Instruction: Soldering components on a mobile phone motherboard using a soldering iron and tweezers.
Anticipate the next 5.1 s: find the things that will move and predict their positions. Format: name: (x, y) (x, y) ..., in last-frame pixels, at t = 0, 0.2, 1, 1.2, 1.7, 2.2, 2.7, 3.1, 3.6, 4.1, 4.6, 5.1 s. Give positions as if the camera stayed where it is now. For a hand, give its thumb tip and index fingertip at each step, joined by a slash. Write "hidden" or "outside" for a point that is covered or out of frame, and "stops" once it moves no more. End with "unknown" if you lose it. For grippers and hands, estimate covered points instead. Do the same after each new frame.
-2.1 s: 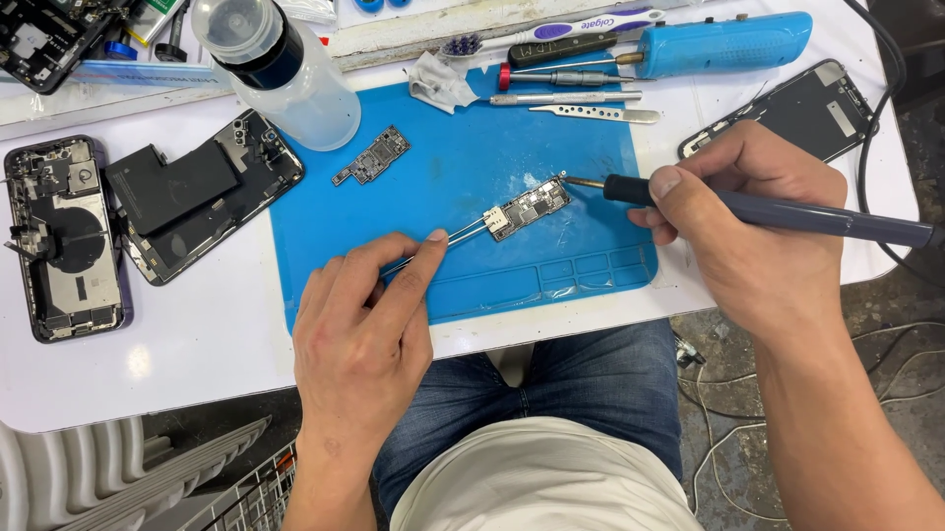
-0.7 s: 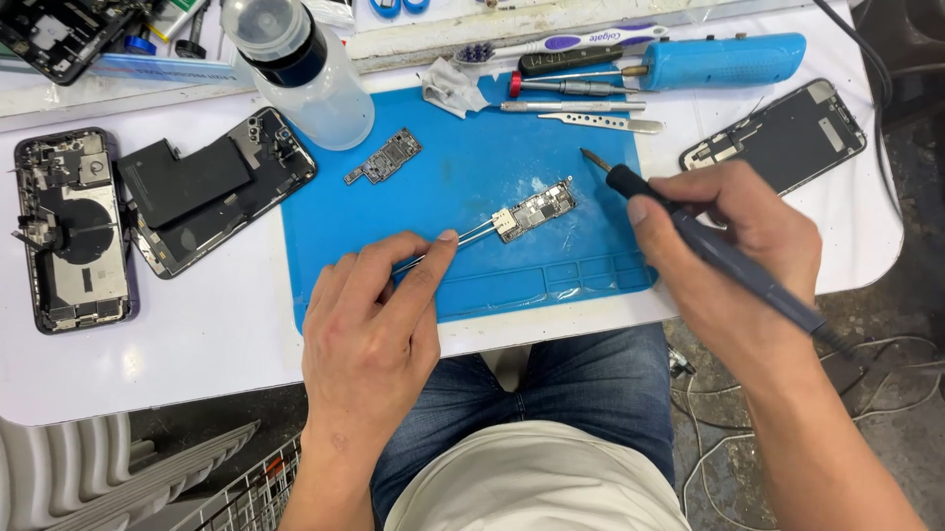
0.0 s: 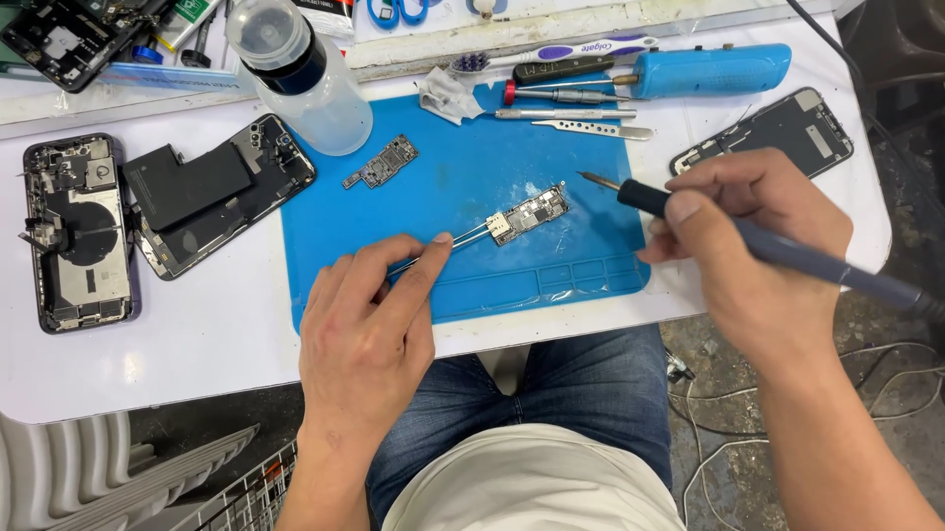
dark gray soldering iron: (768, 245) (772, 214) (760, 206) stops
right hand: (672, 192)/(680, 195) (653, 173)/(679, 192) (635, 175)/(652, 203) (643, 176)/(653, 202) (645, 176)/(665, 208) (649, 176)/(669, 208) stops

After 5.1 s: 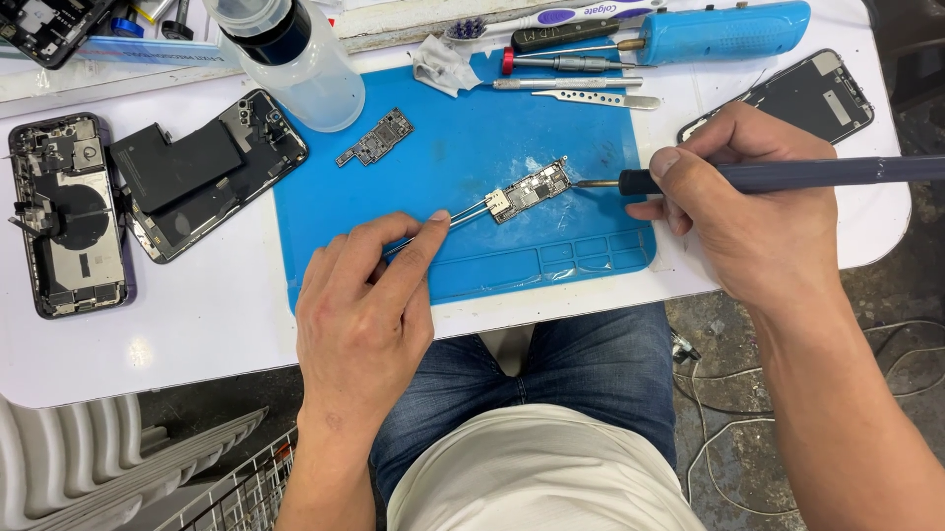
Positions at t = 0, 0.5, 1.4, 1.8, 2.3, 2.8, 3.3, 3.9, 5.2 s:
dark gray soldering iron: (780, 176) (781, 174) (781, 174) (781, 172) (781, 173) (766, 170) (691, 266) (694, 322) (645, 338)
right hand: (660, 149)/(678, 186) (657, 149)/(680, 187) (660, 147)/(680, 180) (658, 147)/(679, 183) (661, 150)/(683, 186) (655, 120)/(668, 145) (619, 209)/(619, 192) (611, 248)/(647, 250) (556, 267)/(577, 270)

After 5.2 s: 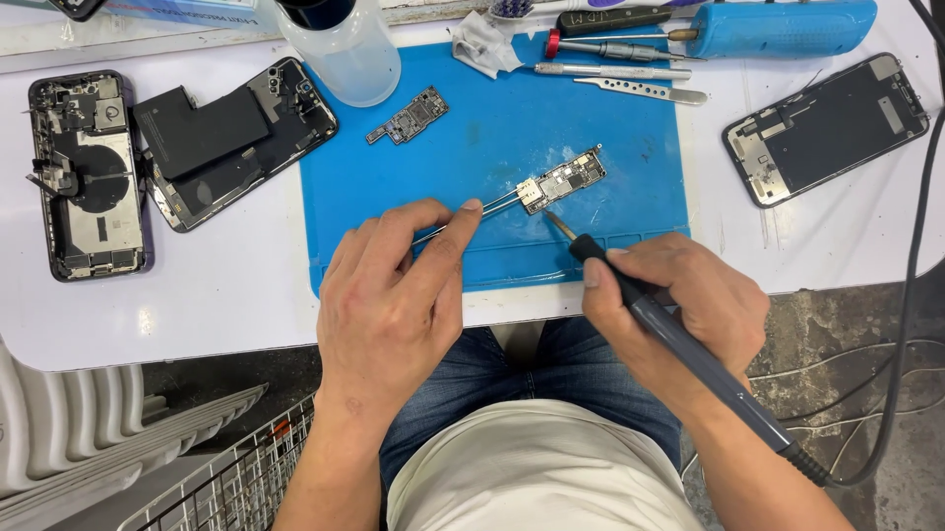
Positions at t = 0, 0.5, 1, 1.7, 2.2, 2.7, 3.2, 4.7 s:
dark gray soldering iron: (679, 341) (687, 337) (689, 338) (690, 335) (700, 330) (695, 334) (695, 329) (712, 326)
right hand: (590, 261)/(612, 266) (602, 252)/(624, 264) (614, 247)/(634, 268) (616, 246)/(635, 264) (626, 239)/(641, 257) (625, 239)/(642, 259) (628, 237)/(645, 258) (643, 231)/(662, 257)

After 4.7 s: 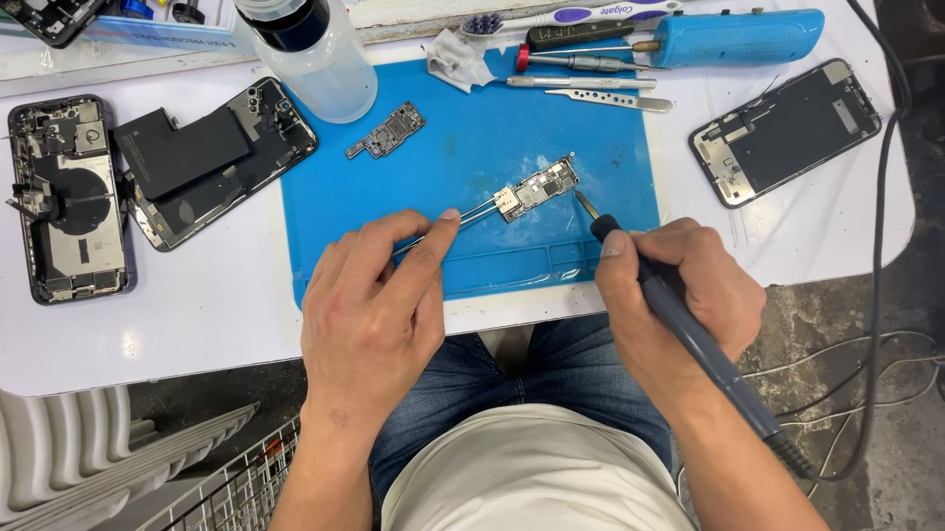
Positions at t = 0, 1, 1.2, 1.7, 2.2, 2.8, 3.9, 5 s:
dark gray soldering iron: (684, 323) (686, 319) (687, 318) (703, 326) (765, 306) outside outside outside
left hand: (410, 241)/(454, 218) (409, 242)/(453, 219) (410, 241)/(454, 218) (404, 241)/(452, 217) (407, 245)/(435, 228) (426, 250)/(441, 226) (427, 240)/(446, 220) (424, 231)/(448, 214)
right hand: (615, 234)/(634, 259) (618, 235)/(640, 256) (620, 233)/(637, 251) (632, 231)/(654, 248) (694, 226)/(734, 211) outside (851, 178)/(866, 212) (850, 177)/(865, 208)

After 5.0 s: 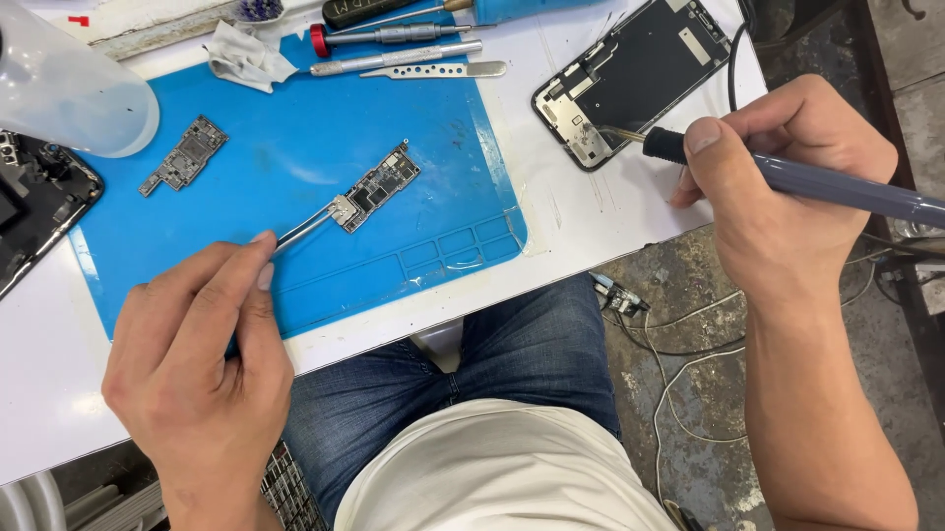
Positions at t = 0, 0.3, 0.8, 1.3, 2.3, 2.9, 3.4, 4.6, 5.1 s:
dark gray soldering iron: (812, 181) (815, 177) (712, 211) (668, 217) (667, 288) (645, 234) (653, 232) (652, 227) (653, 224)
fine-tipped metal tweezers: (267, 251) (266, 250) (256, 256) (256, 259) (246, 270) (248, 261) (245, 262) stops
left hand: (245, 264)/(266, 241) (245, 267)/(268, 244) (234, 272)/(261, 249) (218, 278)/(254, 252) (223, 285)/(251, 262) (217, 279)/(249, 256) stops
right hand: (701, 115)/(719, 146) (700, 113)/(722, 146) (593, 152)/(616, 175) (543, 159)/(568, 195) (545, 246)/(550, 215) (535, 165)/(559, 202) stops

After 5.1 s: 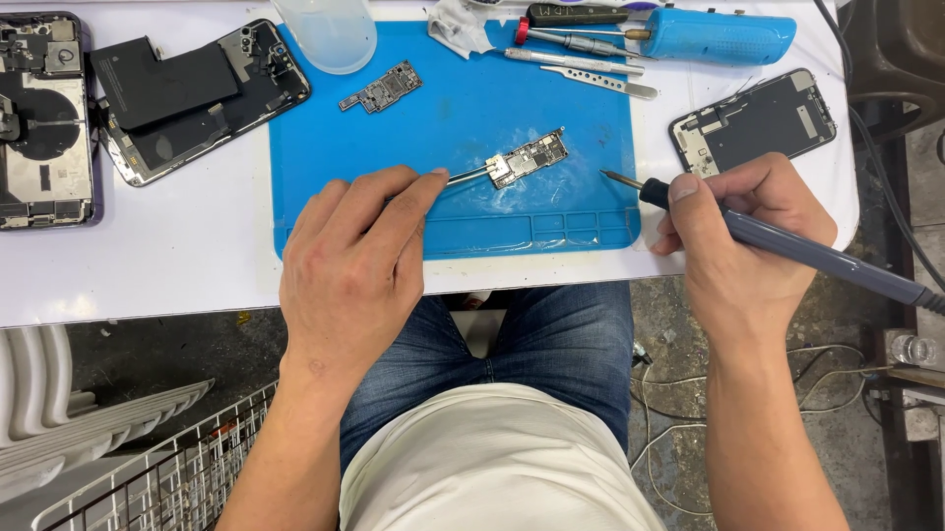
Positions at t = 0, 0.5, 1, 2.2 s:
dark gray soldering iron: (777, 242) (777, 242) (773, 241) (748, 258)
right hand: (683, 172)/(696, 207) (682, 173)/(695, 206) (676, 175)/(691, 208) (648, 184)/(666, 207)

